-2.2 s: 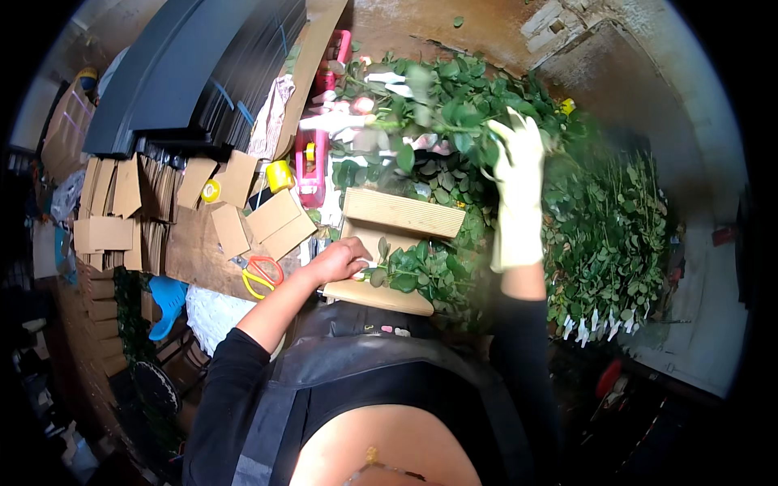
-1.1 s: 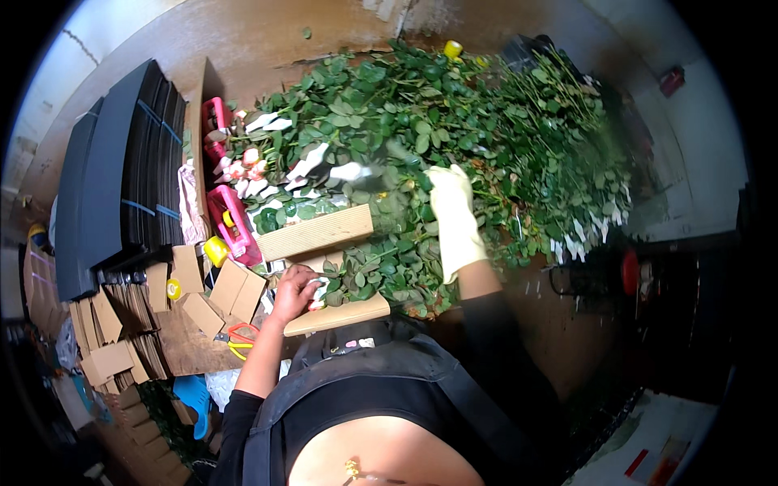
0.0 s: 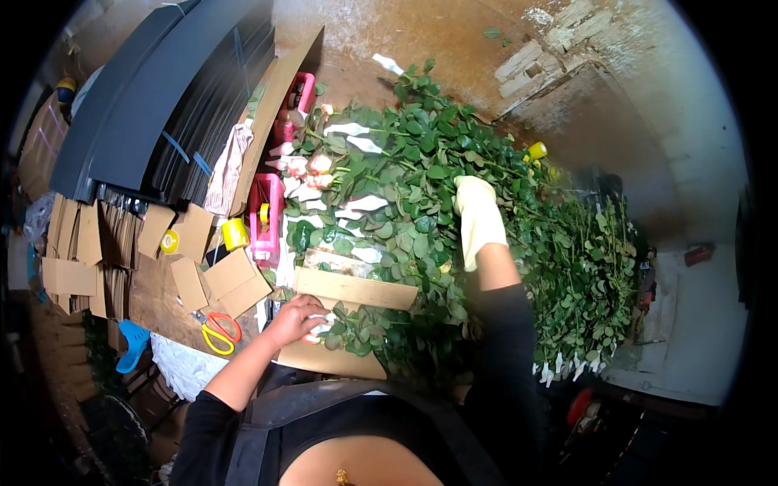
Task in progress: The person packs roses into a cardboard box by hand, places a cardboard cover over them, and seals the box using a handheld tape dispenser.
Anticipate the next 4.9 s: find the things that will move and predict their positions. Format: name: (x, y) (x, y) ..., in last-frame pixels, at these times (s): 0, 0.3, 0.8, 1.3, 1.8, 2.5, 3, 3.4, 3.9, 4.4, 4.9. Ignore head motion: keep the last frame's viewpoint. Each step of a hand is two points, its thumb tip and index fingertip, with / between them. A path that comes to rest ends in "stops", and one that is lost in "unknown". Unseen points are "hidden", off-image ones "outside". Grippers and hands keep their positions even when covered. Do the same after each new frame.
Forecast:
leafy rose with white net sleeve: (419, 164) (474, 161) (377, 314) (375, 319) hidden hidden hidden hidden hidden hidden hidden
leafy pink rose: hidden hidden hidden hidden (391, 171) (341, 347) (377, 296) (344, 313) (339, 297) (322, 298) (322, 298)
left hand: (322, 323)/(326, 313) (322, 318)/(325, 310) (322, 315)/(324, 293) (326, 316)/(327, 297) (327, 318)/(329, 298) (325, 311)/(323, 288) (330, 312)/(328, 287) (332, 310)/(322, 277) (326, 285)/(320, 289) (319, 302)/(312, 300) (312, 316)/(302, 313)
right hand: (450, 195)/(460, 187) (512, 225)/(519, 207) (410, 323)/(414, 311) (467, 198)/(465, 188) (417, 179)/(422, 169) (402, 329)/(397, 325) (416, 303)/(419, 302) (365, 325)/(377, 312) (351, 296)/(359, 283) (342, 307)/(354, 288) (341, 315)/(346, 300)

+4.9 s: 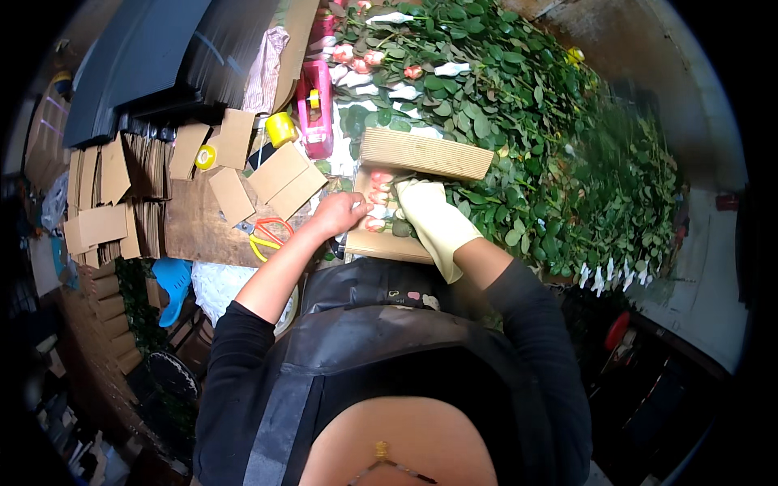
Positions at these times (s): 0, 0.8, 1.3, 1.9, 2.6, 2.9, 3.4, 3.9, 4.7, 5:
long corrugated cardboard sheet: hidden hidden hidden hidden hidden hidden hidden hidden (354, 54) (485, 100)
left hand: (370, 209)/(358, 208) (348, 222)/(353, 189) (370, 232)/(365, 183) (372, 216)/(364, 193) (372, 204)/(364, 184) (378, 193)/(365, 178) (377, 193)/(367, 181) (349, 162)/(329, 154) (375, 158)/(376, 146) (354, 185)/(346, 185)
right hand: (401, 206)/(405, 190) (390, 221)/(389, 222) (379, 227)/(381, 223) (394, 212)/(398, 208) (396, 196)/(400, 196) (391, 197)/(393, 194) (393, 193)/(381, 173) (397, 198)/(392, 180) (448, 194)/(413, 157) (462, 196)/(462, 199)

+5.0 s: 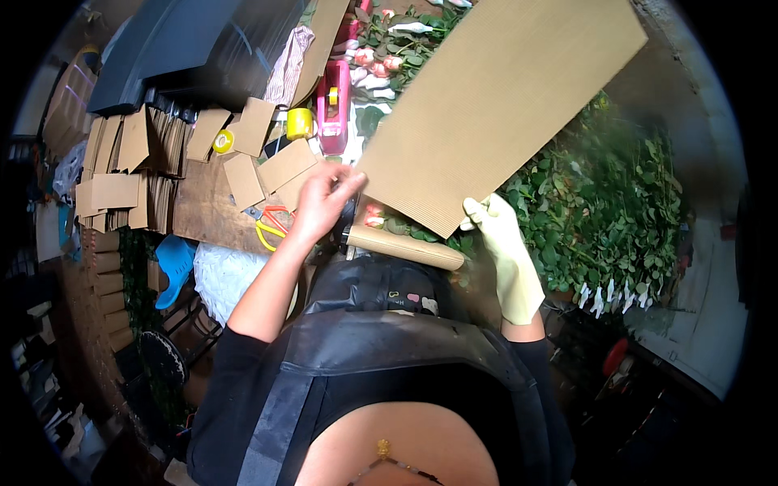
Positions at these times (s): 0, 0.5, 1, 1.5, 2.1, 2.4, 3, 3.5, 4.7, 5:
long corrugated cardboard sheet: (492, 109) (436, 146) (430, 133) (416, 146) (417, 142) (422, 146) (424, 148) (438, 139) stops
small cardboard rectangle: (287, 165) (287, 165) (287, 165) (281, 170) (367, 201) (395, 205) (389, 211) (389, 212) (406, 189) (406, 189)
leafy rose with white net sleeve: hidden hidden hidden hidden hidden hidden hidden hidden (514, 68) (589, 82)
white net bud sleeve: hidden hidden hidden hidden hidden hidden hidden hidden (463, 59) (582, 52)
left hand: (362, 179)/(354, 180) (364, 210)/(345, 208) (397, 234)/(409, 188) (402, 213)/(416, 188) (400, 218)/(413, 189) (388, 218)/(401, 195) (383, 230)/(405, 186) (380, 231)/(402, 188) (384, 229)/(397, 204) (382, 217)/(394, 198)
right hand: (465, 200)/(466, 203) (410, 234)/(409, 222) (404, 197)/(400, 174) (316, 175)/(317, 168) (387, 211)/(395, 200) (408, 207)/(414, 217) (399, 204)/(405, 213) (410, 228)/(404, 220) (553, 79)/(554, 66) (599, 96)/(593, 79)

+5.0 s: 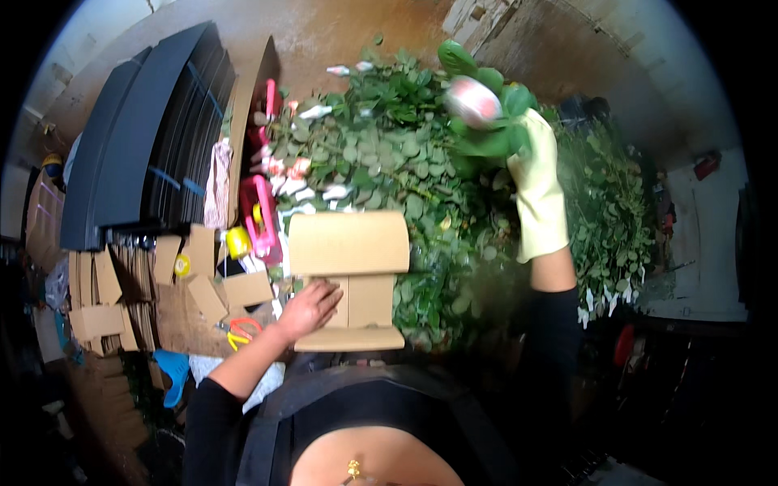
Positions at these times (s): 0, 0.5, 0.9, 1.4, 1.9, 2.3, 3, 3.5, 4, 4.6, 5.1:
leafy rose with white net sleeve: (496, 124) (389, 315) (384, 316) (384, 316) hidden hidden hidden hidden hidden hidden hidden
leafy rose with white net sleeve: hidden hidden (403, 209) (517, 197) (385, 311) (376, 307) (378, 313) hidden hidden hidden hidden
leafy pink rose: hidden hidden hidden hidden hidden hidden (382, 127) (395, 299) (388, 302) (388, 302) hidden
leafy pink rose: hidden hidden hidden hidden hidden hidden hidden hidden (404, 148) (401, 95) (389, 280)
white net bud sleeve: (472, 101) (327, 317) stops
left hand: (333, 310)/(340, 291) (336, 327)/(336, 280) (327, 326)/(330, 313) (331, 326)/(332, 313) (329, 320)/(331, 279) (328, 328)/(344, 301) (337, 318)/(343, 308) (333, 307)/(332, 277) (332, 316)/(336, 292) (336, 317)/(341, 290) (337, 296)/(333, 274)
right hand: (514, 130)/(503, 115) (423, 314)/(433, 317) (441, 233)/(441, 230) (528, 212)/(527, 200) (419, 317)/(402, 302) (395, 304)/(398, 309) (462, 156)/(451, 139) (518, 296)/(504, 289) (460, 171)/(458, 162) (497, 105)/(492, 97) (521, 270)/(515, 262)

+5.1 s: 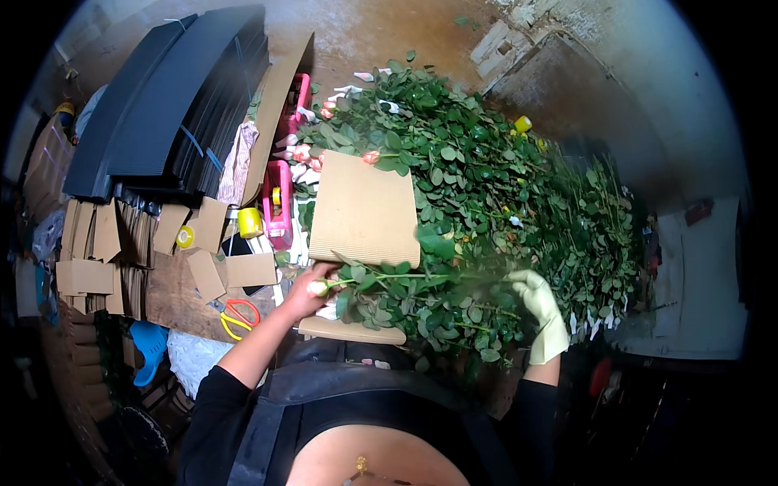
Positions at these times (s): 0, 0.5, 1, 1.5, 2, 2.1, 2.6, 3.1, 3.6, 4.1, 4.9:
leafy pink rose: (419, 162) (419, 162) (437, 95) (437, 189) (468, 127) (472, 144) (392, 279) (385, 277) (359, 274) stops
left hand: (338, 290)/(337, 268) (332, 295)/(346, 278) (332, 296)/(335, 279) (335, 290)/(335, 271) (338, 288)/(338, 268) (339, 288)/(340, 269) (339, 287)/(337, 269) (341, 282)/(331, 256) (322, 280)/(308, 263) (334, 300)/(324, 310) (325, 312)/(316, 312)
right hand: (514, 284)/(509, 277) (487, 196)/(483, 196) (464, 139)/(467, 129) (488, 190)/(487, 182) (487, 183)/(490, 170) (501, 192)/(502, 179) (453, 265)/(442, 257) (435, 285)/(432, 265) (359, 286)/(356, 275) (355, 309)/(361, 298) (349, 312)/(353, 306)

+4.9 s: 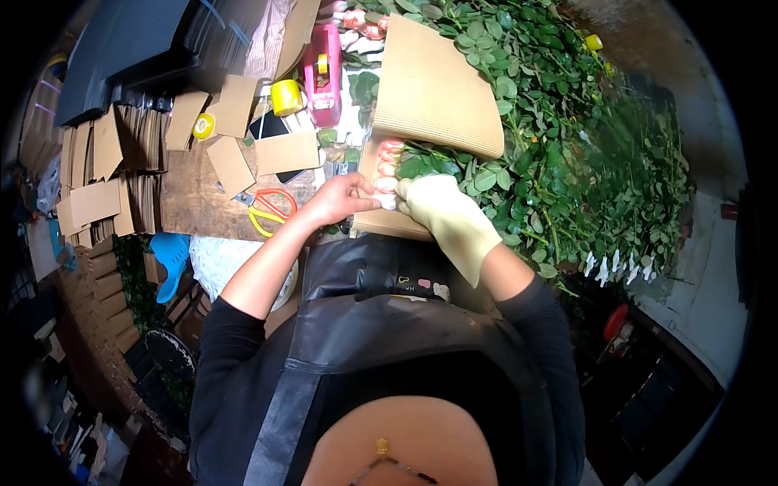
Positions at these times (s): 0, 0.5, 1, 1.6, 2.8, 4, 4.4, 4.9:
white net bud sleeve: (384, 202) (378, 201) (265, 220) hidden hidden hidden hidden hidden
left hand: (374, 201)/(363, 201) (365, 205)/(361, 207) (249, 219)/(248, 223) (377, 205)/(368, 161) (385, 195)/(378, 159) (380, 172)/(370, 147) (384, 165)/(375, 151) (381, 164)/(369, 149)
right hand: (403, 202)/(408, 195) (420, 221)/(413, 212) (419, 215)/(410, 207) (411, 211)/(405, 204) (402, 182)/(409, 173) (400, 169)/(404, 161) (412, 167)/(402, 147) (425, 163)/(413, 147)

